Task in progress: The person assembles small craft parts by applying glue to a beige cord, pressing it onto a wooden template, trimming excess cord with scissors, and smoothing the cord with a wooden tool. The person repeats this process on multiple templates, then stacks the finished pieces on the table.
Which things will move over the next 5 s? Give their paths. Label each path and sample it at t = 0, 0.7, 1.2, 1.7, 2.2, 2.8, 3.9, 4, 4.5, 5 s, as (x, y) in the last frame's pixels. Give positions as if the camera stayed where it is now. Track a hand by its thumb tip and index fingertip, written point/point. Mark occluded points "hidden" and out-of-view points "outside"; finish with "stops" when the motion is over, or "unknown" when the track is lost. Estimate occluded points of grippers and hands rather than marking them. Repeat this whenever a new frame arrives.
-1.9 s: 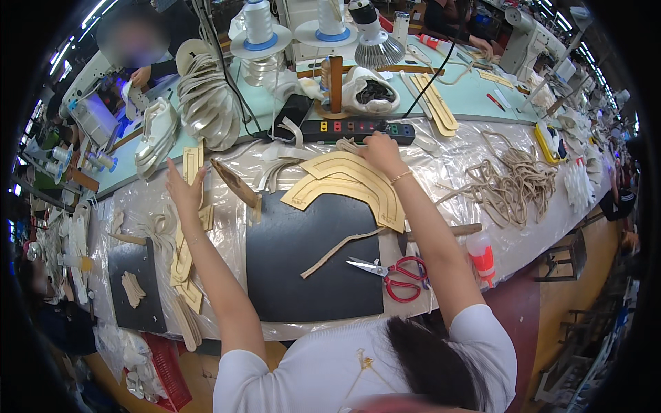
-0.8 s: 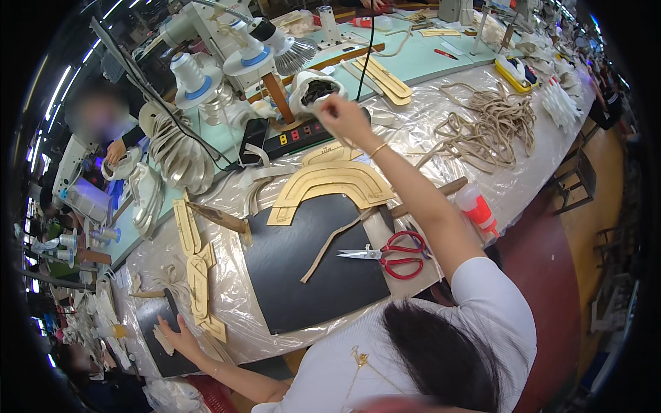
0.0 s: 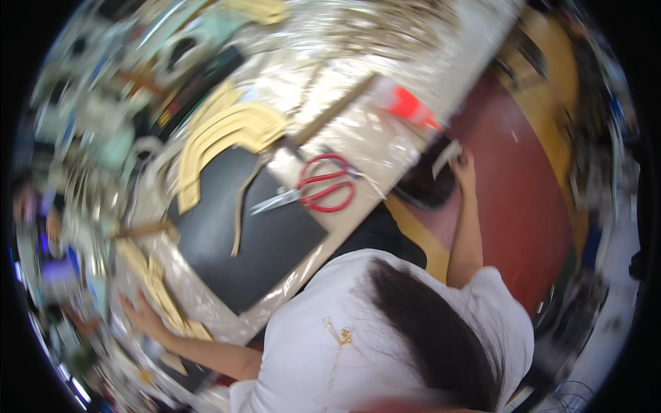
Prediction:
stack of long straight wooden templates: (135, 258) (135, 258) (135, 258) (130, 239) (101, 268) (193, 99) (213, 99) stops
stack of curved wooden templates: (215, 134) (215, 134) (215, 134) (215, 134) (212, 147) (192, 204) (206, 178) (204, 174) (227, 108) (214, 116)
red-handled scissors: (307, 192) (307, 192) (307, 192) (307, 192) (307, 192) (307, 192) (304, 189) (304, 160) (301, 76) (310, 72)
left hand: (137, 290)/(119, 292) (220, 336)/(202, 357) (178, 313)/(161, 324) (144, 235)/(122, 247) (119, 270)/(93, 283) (196, 137)/(160, 89) (207, 215)/(178, 195) (204, 208)/(177, 188) (220, 138)/(200, 116) (180, 268)/(165, 261)
right hand: (455, 162)/(463, 154) (495, 36)/(497, 33) (424, 9)/(419, 1) (343, 55)/(333, 49) (247, 142)/(232, 107) (232, 178)/(197, 164) (327, 189)/(301, 171) (327, 163)/(305, 141) (303, 80)/(309, 63) (311, 58)/(312, 40)

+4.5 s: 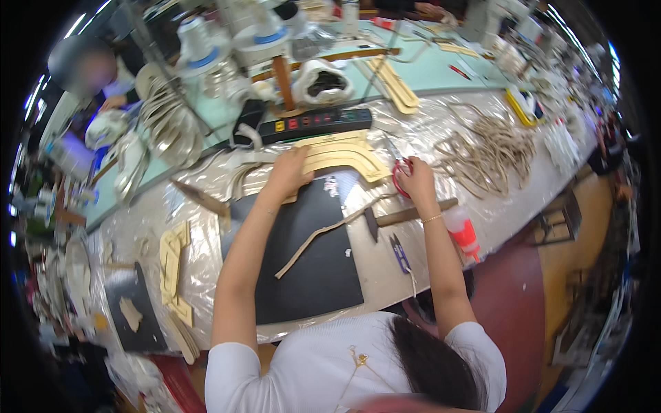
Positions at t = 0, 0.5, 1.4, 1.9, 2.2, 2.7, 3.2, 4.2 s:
bundle of short beige cord pieces: (130, 313) (130, 313) (135, 307) (135, 304) (134, 305) (176, 330) (180, 331) (249, 234)
bundle of long beige cord pieces: (182, 339) (182, 339) (182, 339) (182, 339) (182, 339) (186, 346) (188, 344) (250, 245)
left hand: (314, 175)/(309, 145) (215, 252)/(202, 236) (145, 304)/(132, 314) (143, 305)/(133, 310) (140, 305)/(133, 309) (180, 340)/(182, 336) (181, 340)/(182, 334) (260, 259)/(232, 228)
right hand: (399, 172)/(410, 161) (415, 159)/(423, 145) (387, 170)/(386, 160) (373, 178)/(371, 167) (365, 184)/(363, 172) (349, 191)/(343, 179) (346, 211)/(343, 197) (359, 213)/(355, 200)

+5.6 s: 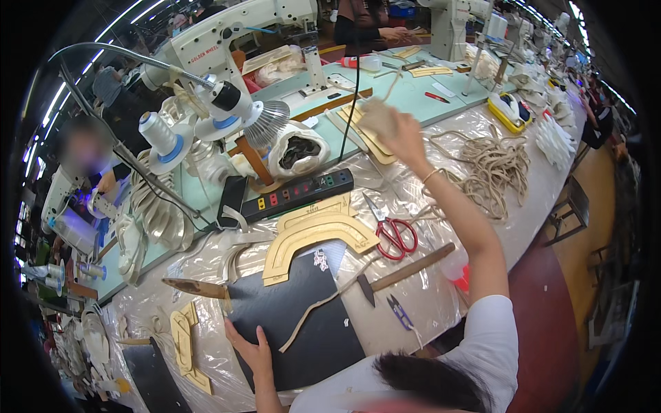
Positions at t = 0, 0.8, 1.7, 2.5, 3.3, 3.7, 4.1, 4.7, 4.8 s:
bundle of short beige cord pieces: (376, 118) (409, 103) (395, 120) stops
bundle of long beige cord pieces: (378, 123) (412, 107) (399, 123) stops
long beige cord: (313, 307) (313, 307) (313, 307) (363, 216) (315, 302) (325, 295) stops
bunch of pale grey strips: (157, 330) (157, 330) (157, 330) (157, 330) (161, 329) (165, 324) (163, 323) (165, 333) (175, 338)
left hand: (256, 330)/(223, 319) (254, 339)/(234, 326) (277, 306)/(256, 292) (207, 342)/(188, 338) (161, 330)/(156, 333) (160, 323)/(163, 331) (153, 317)/(157, 321) (179, 332)/(178, 319) (184, 336)/(185, 322)
right hand: (374, 145)/(383, 115) (398, 108)/(423, 96) (361, 259)/(346, 243) (372, 194)/(367, 186) (323, 326)/(299, 308) (293, 338)/(273, 324) (274, 351)/(258, 340) (187, 345)/(179, 325) (190, 345)/(185, 324)

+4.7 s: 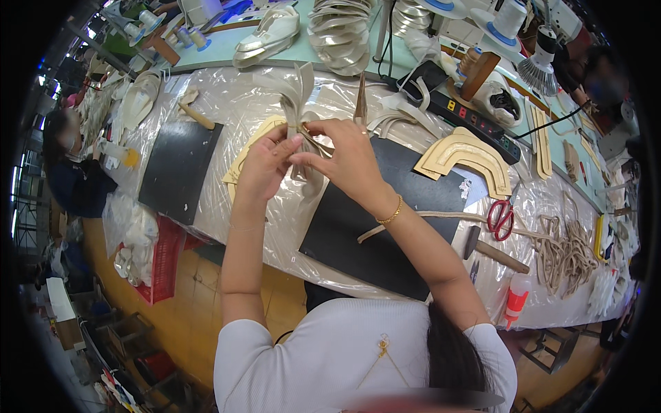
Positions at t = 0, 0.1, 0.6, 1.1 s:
bunch of pale grey strips: (297, 122) (305, 136) (301, 154) (263, 179)
left hand: (296, 135)/(301, 123) (301, 143)/(308, 132) (283, 194)/(291, 198) (268, 196)/(262, 187)
right hand: (299, 154)/(309, 128) (301, 157)/(312, 132) (306, 137)/(315, 140) (300, 136)/(307, 119)

